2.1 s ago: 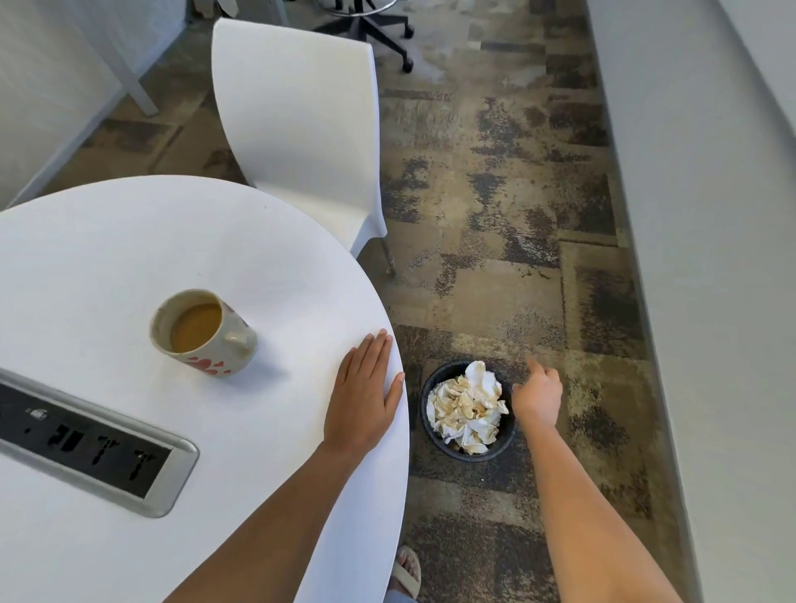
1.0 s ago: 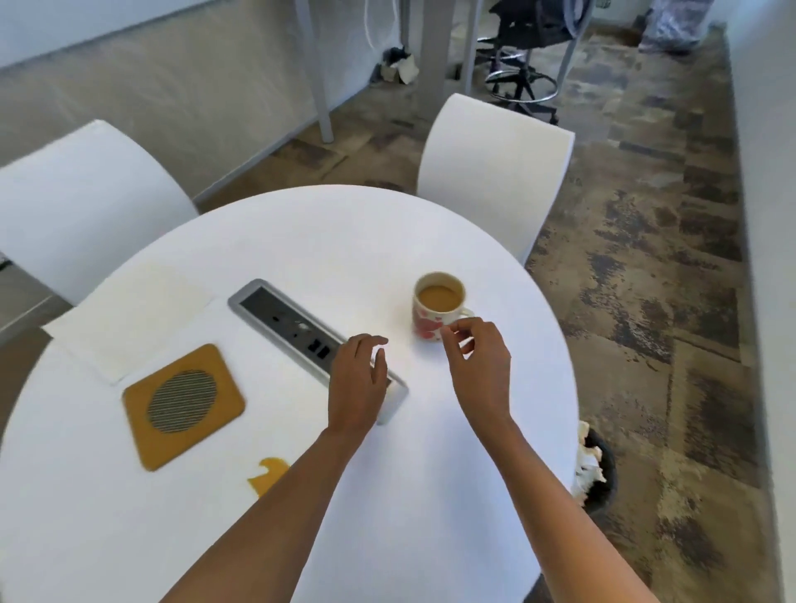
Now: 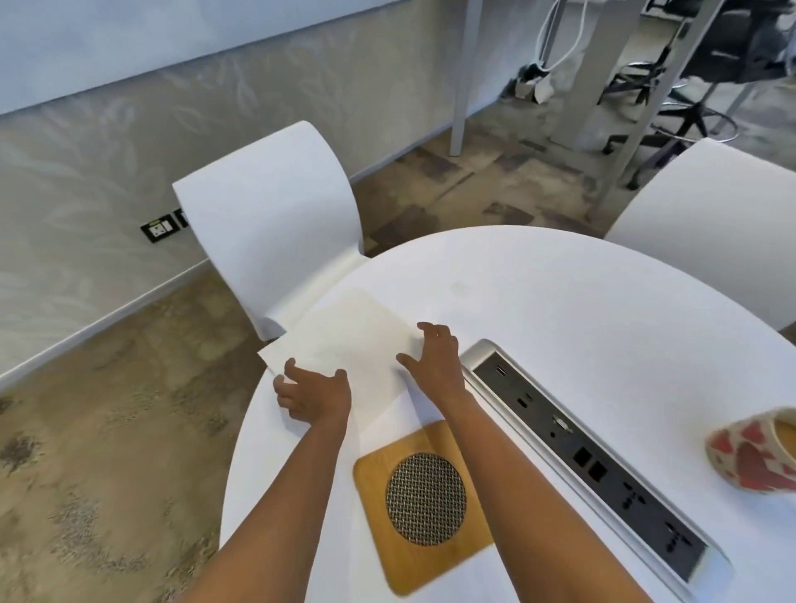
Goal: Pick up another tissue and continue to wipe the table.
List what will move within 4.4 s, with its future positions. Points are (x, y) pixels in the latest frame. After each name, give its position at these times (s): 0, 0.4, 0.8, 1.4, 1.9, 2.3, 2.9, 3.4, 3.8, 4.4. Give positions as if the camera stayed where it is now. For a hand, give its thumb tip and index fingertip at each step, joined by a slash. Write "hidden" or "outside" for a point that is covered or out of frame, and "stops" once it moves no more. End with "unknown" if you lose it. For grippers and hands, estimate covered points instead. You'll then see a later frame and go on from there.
white paper tissue: (348, 348) (348, 346) (376, 329) (498, 417) outside outside outside outside outside outside
left hand: (338, 370)/(291, 361) (324, 372)/(278, 359) (359, 334)/(362, 335) (496, 413)/(483, 391) outside outside outside/(453, 602) outside/(447, 601) stops
right hand: (400, 354)/(421, 325) (400, 355)/(415, 334) (430, 370)/(415, 337) (513, 492)/(478, 448) outside outside outside outside/(553, 588) outside outside/(578, 594)

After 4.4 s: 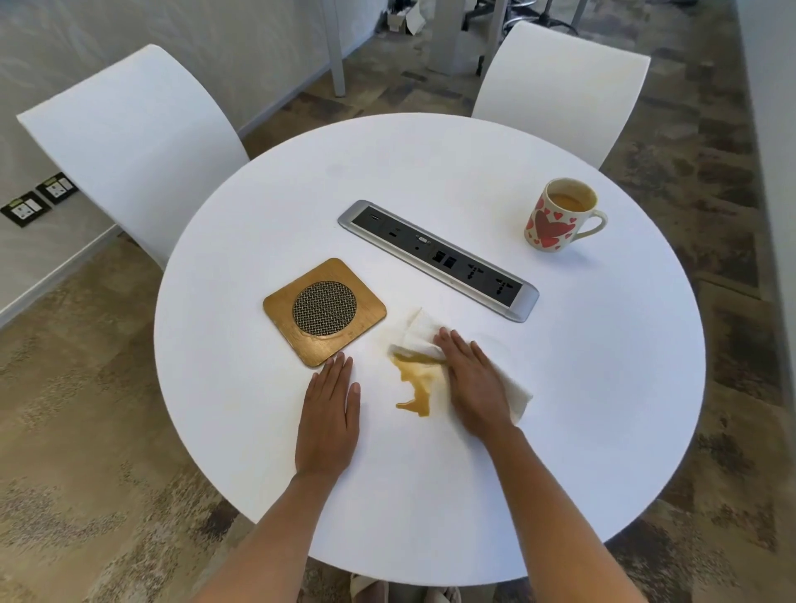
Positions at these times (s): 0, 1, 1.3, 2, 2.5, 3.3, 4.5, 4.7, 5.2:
white paper tissue: (450, 358) (504, 356) (505, 354) (446, 380) (465, 418) (482, 369) (469, 345) (467, 375) (424, 390)
left hand: (352, 385)/(347, 358) (458, 394)/(463, 404) (443, 393)/(441, 390) (416, 341)/(450, 356) (355, 368)/(364, 357) (348, 378)/(354, 355) (348, 377)/(350, 350) (349, 378)/(349, 351) (391, 370)/(404, 361)
right hand: (460, 361)/(441, 331) (514, 359)/(492, 356) (515, 359)/(523, 327) (466, 407)/(444, 362) (457, 441)/(447, 396) (470, 394)/(456, 352) (470, 364)/(456, 330) (457, 401)/(449, 359) (451, 392)/(427, 374)

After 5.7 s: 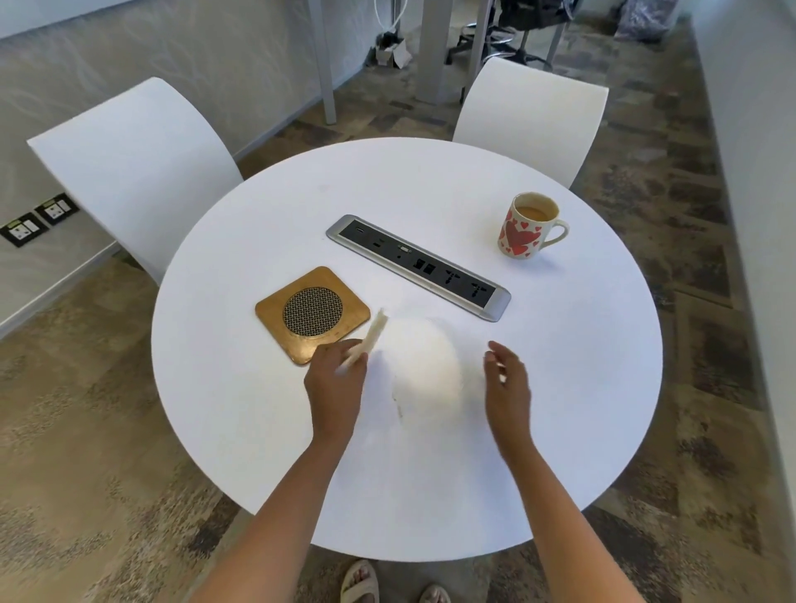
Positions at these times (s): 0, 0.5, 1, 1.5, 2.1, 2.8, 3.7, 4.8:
white paper tissue: (366, 342) (404, 382) (392, 344) (405, 354) (487, 350) (360, 362) (470, 365) (432, 349)
left hand: (361, 358)/(360, 343) (407, 404)/(394, 383) (373, 365)/(388, 333) (407, 370)/(406, 335) (478, 359)/(486, 335) (351, 379)/(349, 354) (454, 375)/(455, 343) (318, 370)/(319, 345)
right hand: (492, 357)/(489, 343) (513, 391)/(508, 375) (508, 395)/(507, 378) (507, 393)/(505, 378) (513, 392)/(506, 378) (512, 393)/(505, 377) (551, 392)/(536, 373) (418, 361)/(416, 330)

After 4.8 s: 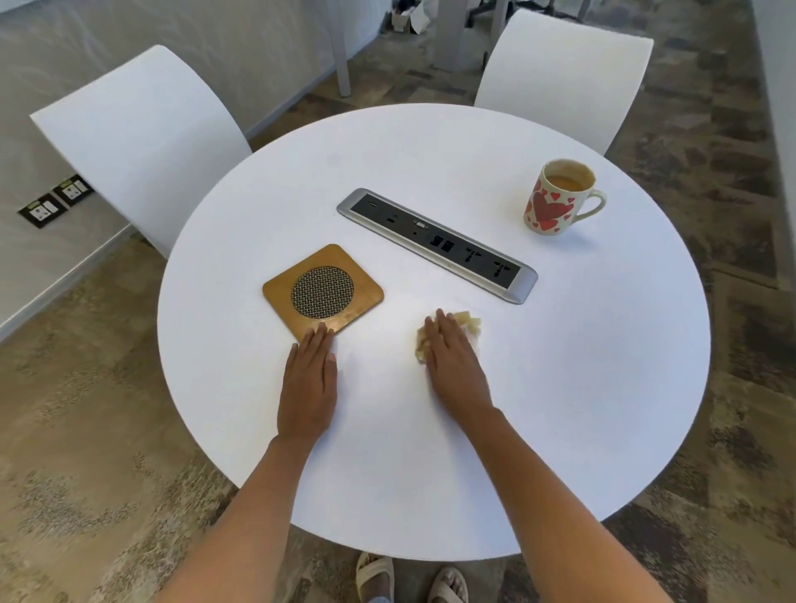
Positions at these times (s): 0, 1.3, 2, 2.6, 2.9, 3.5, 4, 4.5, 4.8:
white paper tissue: (450, 333) (508, 395) (411, 324) (462, 296) (565, 332) (368, 369) (353, 386) (461, 333) (543, 330)
right hand: (435, 346)/(433, 313) (501, 429)/(490, 399) (410, 345)/(392, 319) (460, 313)/(442, 288) (557, 356)/(548, 322) (371, 404)/(347, 378) (342, 419)/(320, 398) (457, 352)/(435, 326) (547, 347)/(541, 324)

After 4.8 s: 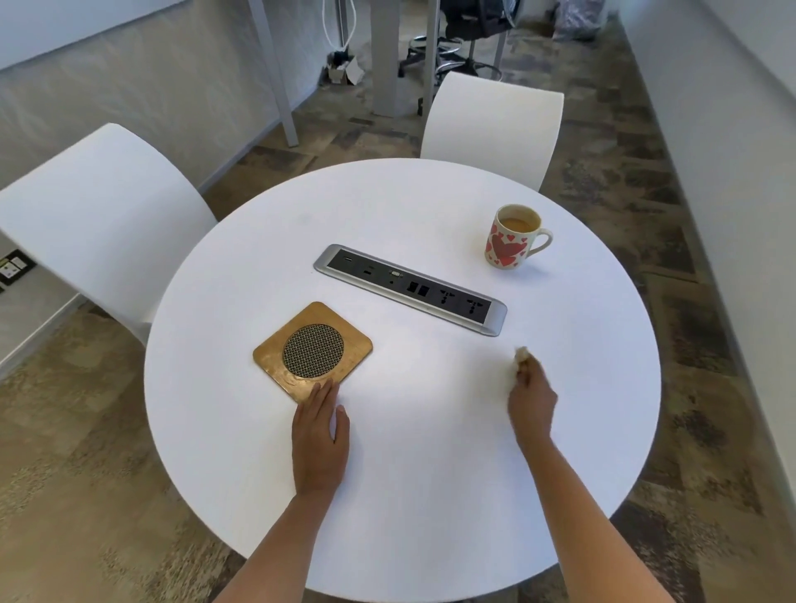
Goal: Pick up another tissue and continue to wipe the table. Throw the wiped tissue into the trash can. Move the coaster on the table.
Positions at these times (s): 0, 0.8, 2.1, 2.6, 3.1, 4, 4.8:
white paper tissue: (522, 358) (555, 314) (684, 305) (659, 323) hidden hidden hidden
square wooden coaster with mesh center: (312, 352) (312, 352) (312, 352) (312, 352) (312, 352) (314, 353) (329, 348)
left hand: (338, 408)/(333, 384) (550, 320)/(550, 310) (610, 278)/(603, 260) (606, 275)/(604, 262) (574, 275)/(578, 267) (277, 360)/(245, 359) (279, 348)/(279, 341)
right hand: (529, 374)/(519, 352) (571, 317)/(569, 298) (701, 312)/(698, 299) (700, 298)/(694, 315) (655, 265)/(653, 278) (343, 339)/(354, 315) (359, 329)/(362, 319)

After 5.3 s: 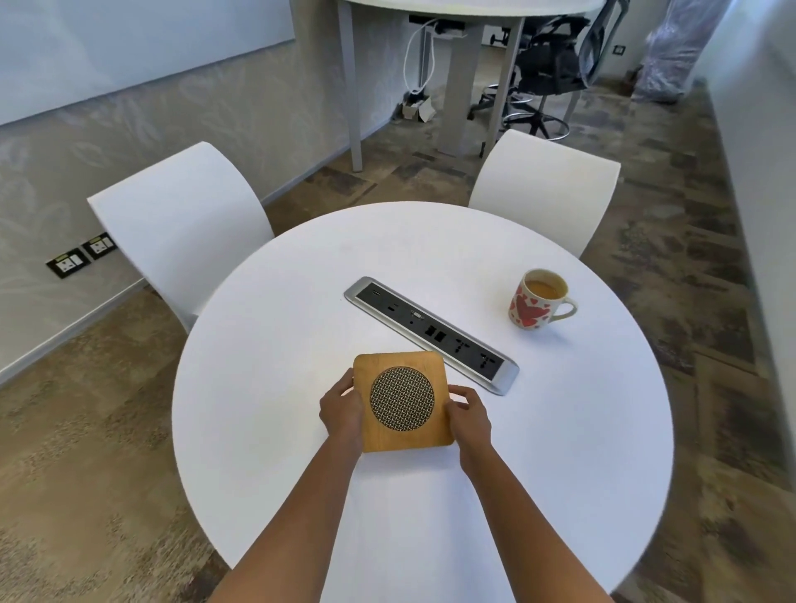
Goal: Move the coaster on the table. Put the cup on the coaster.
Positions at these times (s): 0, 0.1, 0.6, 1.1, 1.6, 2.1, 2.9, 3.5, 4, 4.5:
square wooden coaster with mesh center: (402, 399) (416, 408) (459, 449) (458, 451) (458, 452) (460, 464) stops
left hand: (365, 391)/(359, 367) (379, 402)/(371, 378) (421, 439)/(417, 420) (431, 443)/(425, 428) (429, 434)/(425, 419) (444, 367)/(443, 352) (532, 308)/(513, 273) (556, 315)/(541, 274) (562, 312)/(543, 273) (548, 332)/(527, 285)
right hand: (453, 408)/(444, 390) (468, 420)/(460, 401) (526, 475)/(511, 448) (518, 474)/(511, 452) (524, 464)/(519, 452) (540, 373)/(535, 375) (576, 295)/(582, 296) (574, 299)/(563, 307) (569, 300)/(560, 304) (566, 314)/(556, 317)

